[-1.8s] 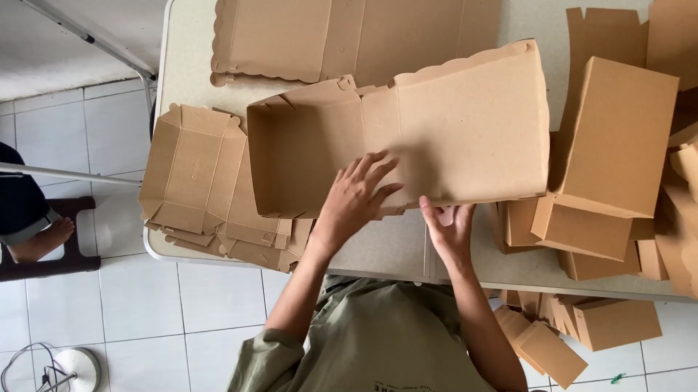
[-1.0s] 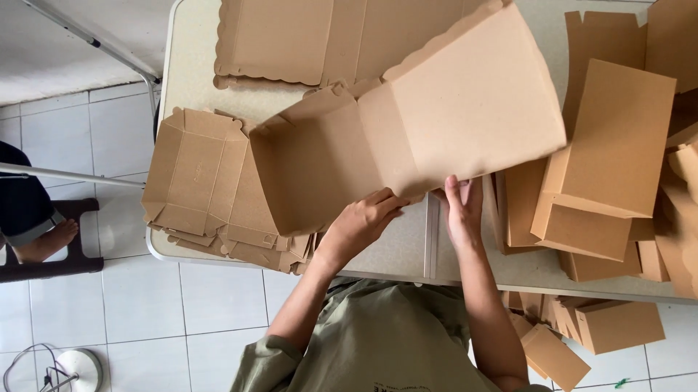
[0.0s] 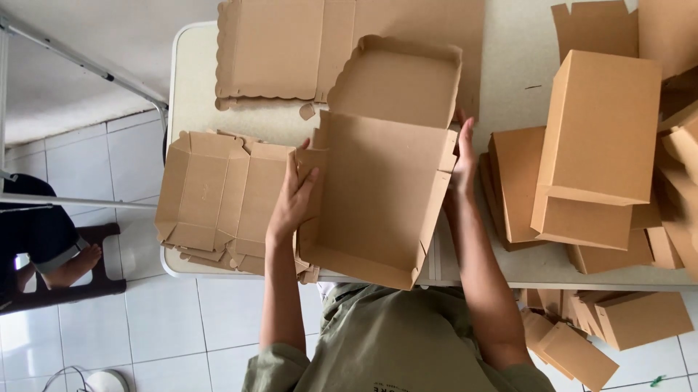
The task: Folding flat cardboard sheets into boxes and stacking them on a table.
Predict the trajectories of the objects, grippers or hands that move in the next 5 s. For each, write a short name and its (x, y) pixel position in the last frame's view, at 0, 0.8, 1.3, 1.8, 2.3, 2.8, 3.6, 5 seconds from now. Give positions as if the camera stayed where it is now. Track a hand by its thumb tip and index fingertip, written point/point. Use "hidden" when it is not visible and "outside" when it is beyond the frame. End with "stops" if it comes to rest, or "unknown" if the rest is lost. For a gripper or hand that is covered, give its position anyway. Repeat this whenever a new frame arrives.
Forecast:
brown cardboard box with scalloped hinged lid: (384, 152) (379, 156) (384, 158) (394, 166) (393, 173) (393, 183) (398, 174) (387, 173)
left hand: (314, 170)/(311, 143) (321, 181)/(320, 156) (328, 177)/(331, 149) (334, 173)/(342, 157) (339, 183)/(328, 169) (343, 179)/(339, 158) (335, 183)/(333, 177) (428, 199)/(438, 184)
right hand: (468, 113)/(458, 100) (442, 178)/(453, 154) (451, 176)/(451, 145) (454, 173)/(448, 149) (445, 173)/(448, 170) (448, 182)/(448, 173) (451, 178)/(452, 186) (437, 185)/(433, 170)

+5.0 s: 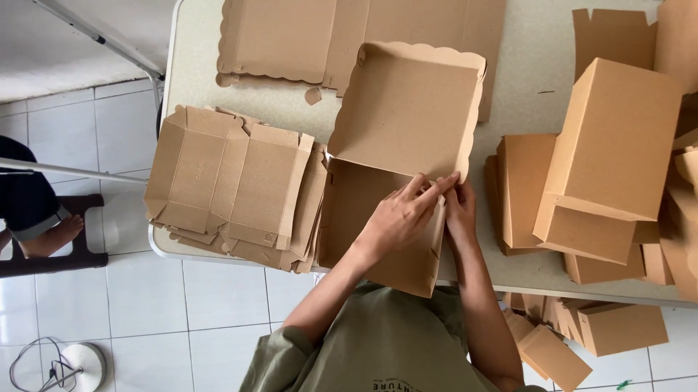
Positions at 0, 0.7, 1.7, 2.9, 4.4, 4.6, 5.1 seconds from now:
left hand: (434, 200)/(447, 185) (438, 190)/(447, 177) (445, 195)/(450, 186) (449, 196)/(452, 189) (453, 202)/(457, 180) (456, 200)/(465, 184) (368, 159)/(367, 141)
right hand: (441, 184)/(438, 169) (441, 188)/(439, 162) (455, 195)/(465, 180) (452, 190)/(469, 176) (452, 203)/(453, 192) (451, 202)/(458, 196) (452, 194)/(461, 172)

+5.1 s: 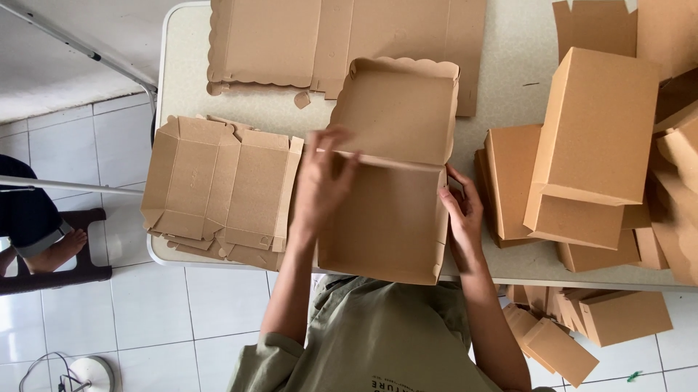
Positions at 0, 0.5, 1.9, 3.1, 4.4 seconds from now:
brown cardboard box with scalloped hinged lid: (388, 169) (382, 160) (358, 159) (362, 147) (357, 145)
left hand: (356, 156)/(355, 139) (332, 158)/(335, 142) (396, 229)/(396, 214) (406, 189)/(408, 183) (403, 191)/(400, 186)
right hand: (443, 189)/(451, 166) (456, 173)/(451, 155) (414, 195)/(420, 197) (413, 189)/(409, 198) (415, 188)/(415, 186)

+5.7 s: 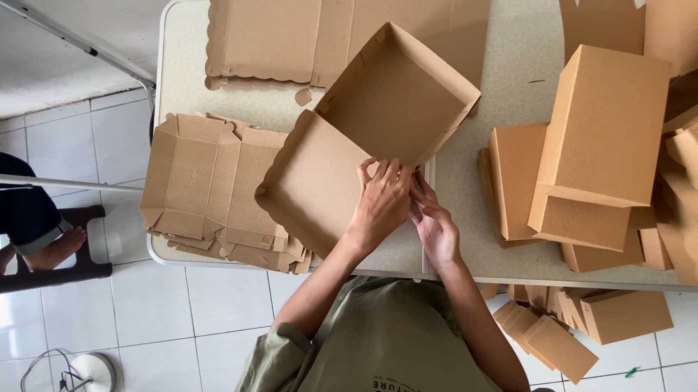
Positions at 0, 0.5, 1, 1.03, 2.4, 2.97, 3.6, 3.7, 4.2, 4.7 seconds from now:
brown cardboard box with scalloped hinged lid: (360, 142) (363, 142) (371, 142) (371, 142) (374, 149) (376, 150) (379, 152) (383, 152) stops
left hand: (399, 193)/(406, 179) (414, 182)/(411, 185) (425, 181)/(421, 183) (424, 182)/(421, 184) (426, 195)/(424, 185) (424, 190)/(424, 185) (428, 191)/(426, 186) (426, 188)/(423, 184) (419, 186)/(419, 186) (429, 194)/(427, 190)
right hand: (424, 212)/(407, 182) (425, 212)/(422, 183) (435, 191)/(459, 156) (433, 191)/(460, 157) (433, 193)/(462, 159) (432, 193)/(462, 159) (428, 190)/(463, 159) (433, 192)/(468, 159) (423, 199)/(455, 161) (435, 200)/(459, 168)

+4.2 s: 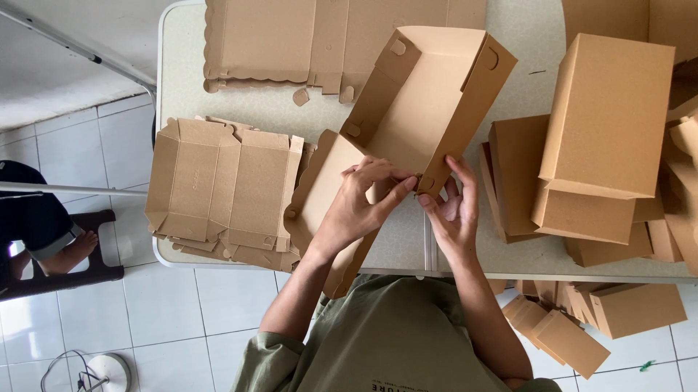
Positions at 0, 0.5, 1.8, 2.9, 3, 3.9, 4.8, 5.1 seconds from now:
brown cardboard box with scalloped hinged lid: (382, 150) (383, 153) (369, 160) stops
left hand: (414, 184)/(415, 183) (424, 191)/(423, 187) (421, 188)/(413, 182) (425, 190)/(419, 191) (425, 187)/(420, 190) (423, 188)/(418, 188) (433, 185)/(433, 180) (437, 189)/(432, 175)
right hand: (420, 197)/(452, 157) (433, 197)/(456, 164) (428, 190)/(436, 190) (446, 184)/(447, 194) (443, 183)/(445, 193) (438, 175)/(435, 187) (440, 177)/(438, 182) (446, 175)/(439, 186)

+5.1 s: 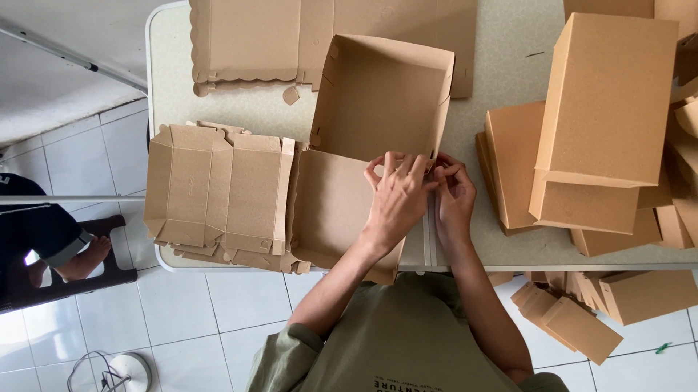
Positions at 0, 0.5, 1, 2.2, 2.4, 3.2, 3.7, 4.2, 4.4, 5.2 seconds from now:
brown cardboard box with scalloped hinged lid: (362, 155) (359, 151) (359, 151) (390, 182) (397, 188) (389, 176) (384, 181) (375, 185) stops
left hand: (433, 183)/(426, 168) (427, 175)/(419, 162) (418, 181)/(415, 167) (420, 180)/(423, 179) (416, 183)/(421, 186) (416, 180)/(421, 196) (414, 183)/(418, 200) (425, 188)/(429, 200) stops
right hand: (441, 168)/(435, 180) (425, 175)/(422, 171) (422, 170)/(422, 164) (423, 187)/(441, 181) (422, 191)/(450, 183) (433, 188)/(438, 183) (417, 191)/(436, 185) (429, 186)/(442, 190) (427, 186)/(438, 195) (434, 180)/(438, 194)

